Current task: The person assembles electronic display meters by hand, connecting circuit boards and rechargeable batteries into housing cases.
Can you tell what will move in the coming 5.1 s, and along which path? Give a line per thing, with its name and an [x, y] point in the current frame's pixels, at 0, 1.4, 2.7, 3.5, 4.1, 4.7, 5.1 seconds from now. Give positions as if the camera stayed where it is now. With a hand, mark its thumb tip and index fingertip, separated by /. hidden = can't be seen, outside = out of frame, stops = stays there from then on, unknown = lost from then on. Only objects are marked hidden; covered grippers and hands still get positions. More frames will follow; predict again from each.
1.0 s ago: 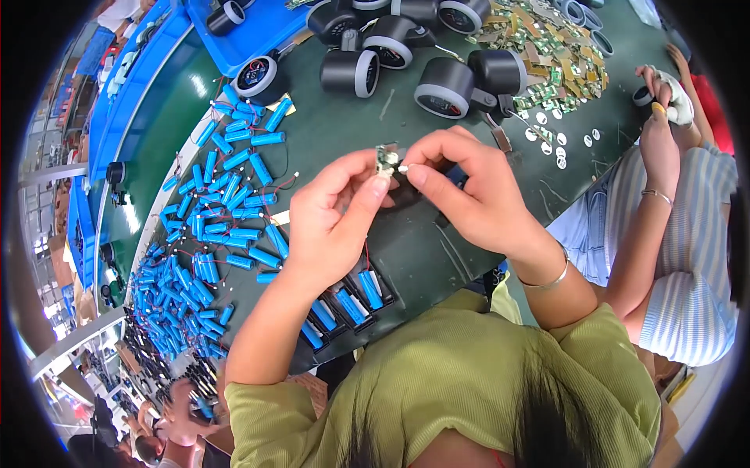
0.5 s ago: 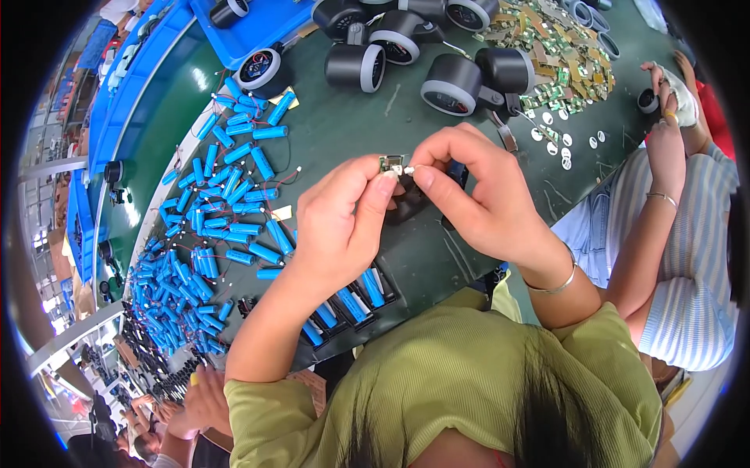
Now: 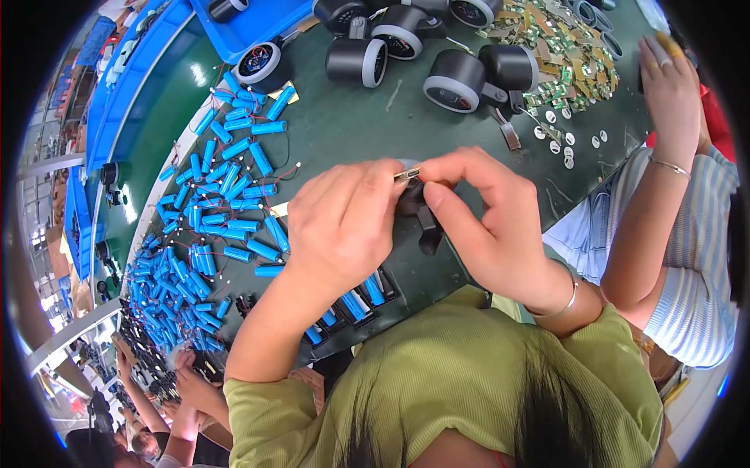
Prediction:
small green circuit board: [405, 175] [273, 238] [209, 174] [267, 219] [301, 261] [365, 204] [354, 210]
round black meter housing with grey rim: [412, 199] [441, 227] [332, 199] [486, 234] [449, 223] [443, 200] [420, 208]
left hand: [394, 182]/[394, 169] [265, 275]/[267, 201] [199, 200]/[209, 148] [249, 255]/[274, 181] [289, 270]/[292, 246] [364, 203]/[368, 190] [351, 213]/[353, 195]
right hand: [431, 194]/[429, 189] [415, 276]/[486, 153] [328, 227]/[317, 149] [432, 316]/[549, 198] [462, 274]/[453, 176] [437, 235]/[463, 165] [448, 243]/[459, 183]

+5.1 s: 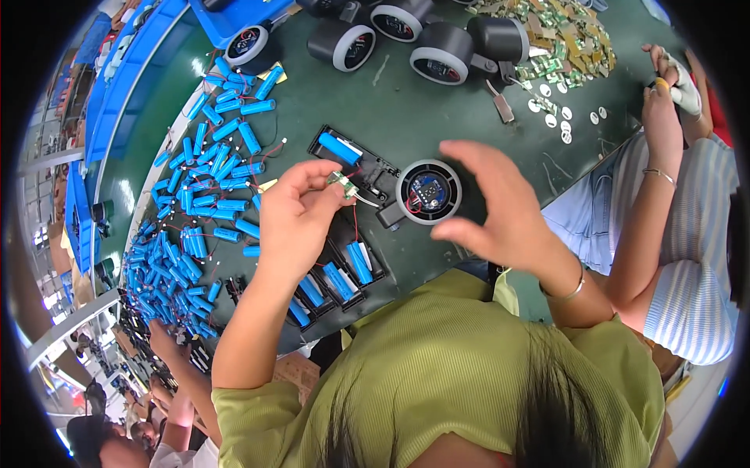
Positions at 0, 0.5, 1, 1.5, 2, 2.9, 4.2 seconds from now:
small green circuit board: [343, 185] [323, 164] [317, 151] [322, 154] [314, 145] [323, 156] [306, 179]
black case with blue battery: [354, 160] [354, 160] [354, 160] [354, 160] [354, 160] [354, 160] [329, 118]
left hand: [340, 188]/[342, 169] [318, 165]/[318, 147] [324, 159]/[317, 135] [329, 167]/[323, 141] [321, 157]/[311, 133] [322, 162]/[310, 144] [311, 189]/[302, 167]
right hand: [440, 216]/[449, 151] [338, 153]/[336, 146] [340, 150]/[349, 144] [343, 150]/[356, 145] [342, 144]/[349, 141] [350, 149]/[352, 146] [337, 110]/[328, 105]

